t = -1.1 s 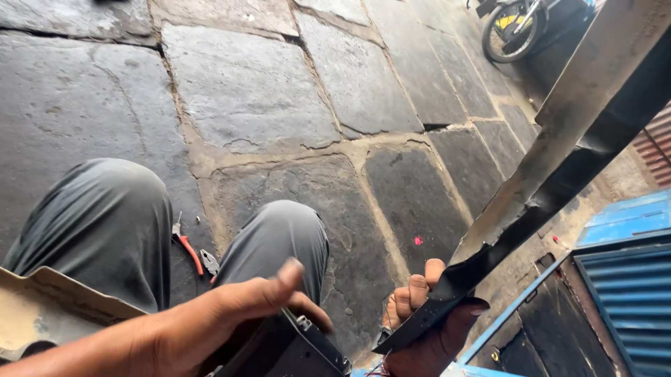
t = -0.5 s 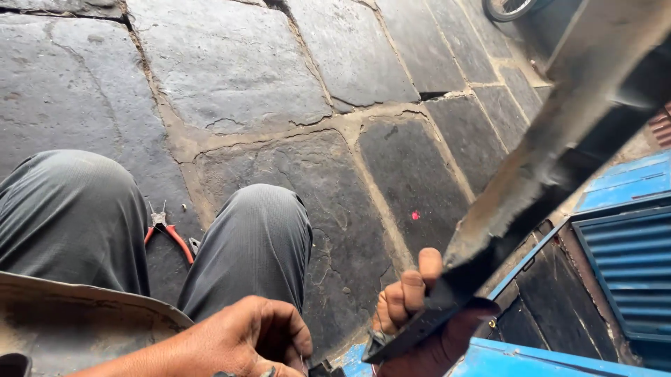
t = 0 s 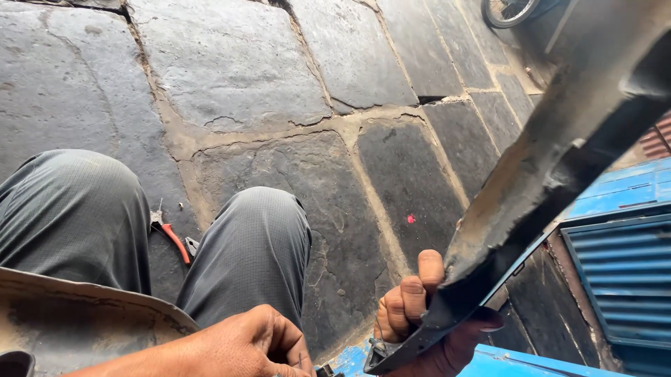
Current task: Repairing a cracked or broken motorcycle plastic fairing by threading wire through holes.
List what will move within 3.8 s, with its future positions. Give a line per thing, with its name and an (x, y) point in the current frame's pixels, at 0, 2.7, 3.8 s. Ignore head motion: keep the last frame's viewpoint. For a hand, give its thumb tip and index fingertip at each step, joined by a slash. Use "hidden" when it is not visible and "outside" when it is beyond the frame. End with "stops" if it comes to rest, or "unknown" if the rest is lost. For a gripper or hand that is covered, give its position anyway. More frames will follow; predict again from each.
black plastic motorcycle fairing: (524, 204) (348, 198) (315, 203)
left hand: outside (287, 352)/(285, 348) (307, 326)/(316, 322)
right hand: (498, 328)/(436, 302) (381, 251)/(343, 236) (356, 238)/(320, 216)

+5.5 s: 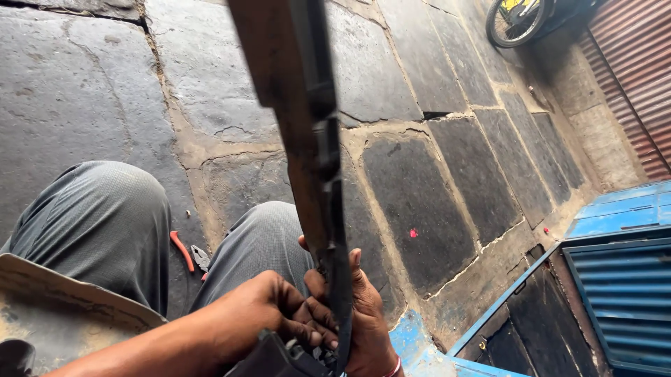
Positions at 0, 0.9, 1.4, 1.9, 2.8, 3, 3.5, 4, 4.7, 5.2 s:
black plastic motorcycle fairing: (325, 199) (329, 233) (344, 249) (339, 257) (342, 260) (330, 260) (303, 262) (314, 257) (324, 264) (318, 258)
left hand: (316, 340)/(312, 341) (286, 361)/(265, 335) (307, 327)/(279, 315) (304, 336)/(285, 312) (291, 338)/(257, 330) (286, 340)/(256, 328) (295, 346)/(276, 326) (304, 345)/(275, 316) (296, 325)/(288, 314) (313, 322)/(286, 276)
right hand: (360, 251)/(304, 240) (365, 247)/(320, 248) (373, 261)/(335, 266) (365, 262)/(338, 281) (369, 272)/(329, 261) (354, 273)/(313, 262) (331, 268)/(290, 275) (337, 276)/(304, 272) (350, 280)/(307, 274) (348, 269)/(303, 269)

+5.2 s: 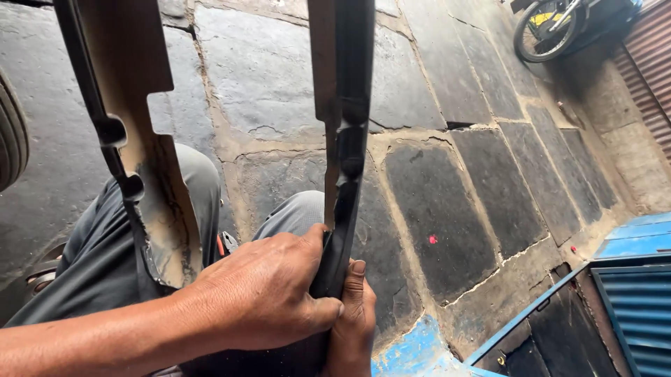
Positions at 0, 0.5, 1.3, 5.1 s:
black plastic motorcycle fairing: (335, 251) (331, 249) (332, 251) (258, 165)
left hand: (330, 309)/(306, 266) (327, 304)/(300, 271) (334, 300)/(305, 268) (201, 325)/(242, 237)

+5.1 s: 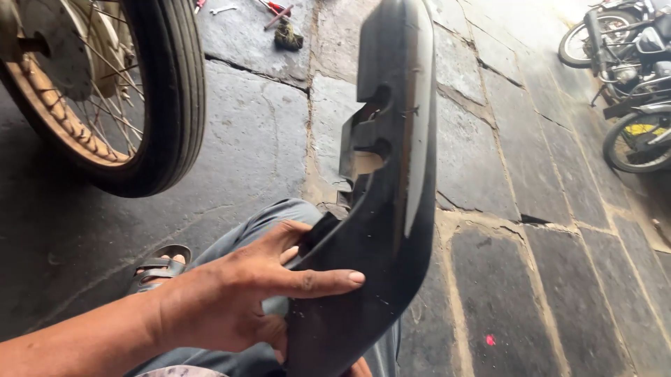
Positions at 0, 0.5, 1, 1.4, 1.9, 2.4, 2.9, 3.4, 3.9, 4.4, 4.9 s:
black plastic motorcycle fairing: (377, 230) (365, 231) (358, 232) (346, 241) (350, 234) (345, 223) (354, 219) (356, 215) (361, 220) (367, 224) (367, 224)
thin metal wire: hidden hidden hidden hidden (299, 327) (346, 310) (368, 310) (372, 303) (323, 284) stops
left hand: (292, 358)/(362, 290) (300, 297)/(324, 198) (329, 351)/(271, 253) (267, 368)/(271, 282) (286, 351)/(275, 271) (287, 337)/(268, 269) (284, 329)/(270, 265) (292, 325)/(277, 257) (293, 331)/(277, 263) (294, 333)/(284, 265) (289, 333)/(284, 261)

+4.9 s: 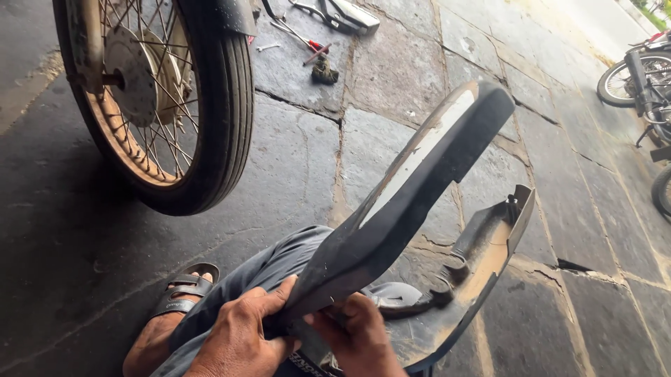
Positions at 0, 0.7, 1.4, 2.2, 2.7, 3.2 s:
thin metal wire: (331, 301) (334, 296) (336, 296) (337, 290) (341, 297) (346, 298)
right hand: (310, 314)/(307, 298) (322, 311)/(323, 295) (307, 315)/(303, 300) (325, 307)/(327, 287) (321, 336)/(304, 311) (313, 317)/(307, 312)

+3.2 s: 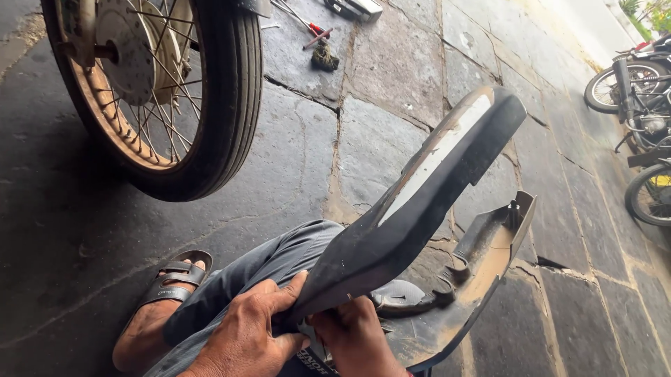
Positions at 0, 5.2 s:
black plastic motorcycle fairing: (388, 241) (413, 250)
left hand: (306, 342)/(303, 273) (316, 325)/(303, 275)
right hand: (314, 316)/(309, 310) (424, 334)/(431, 330)

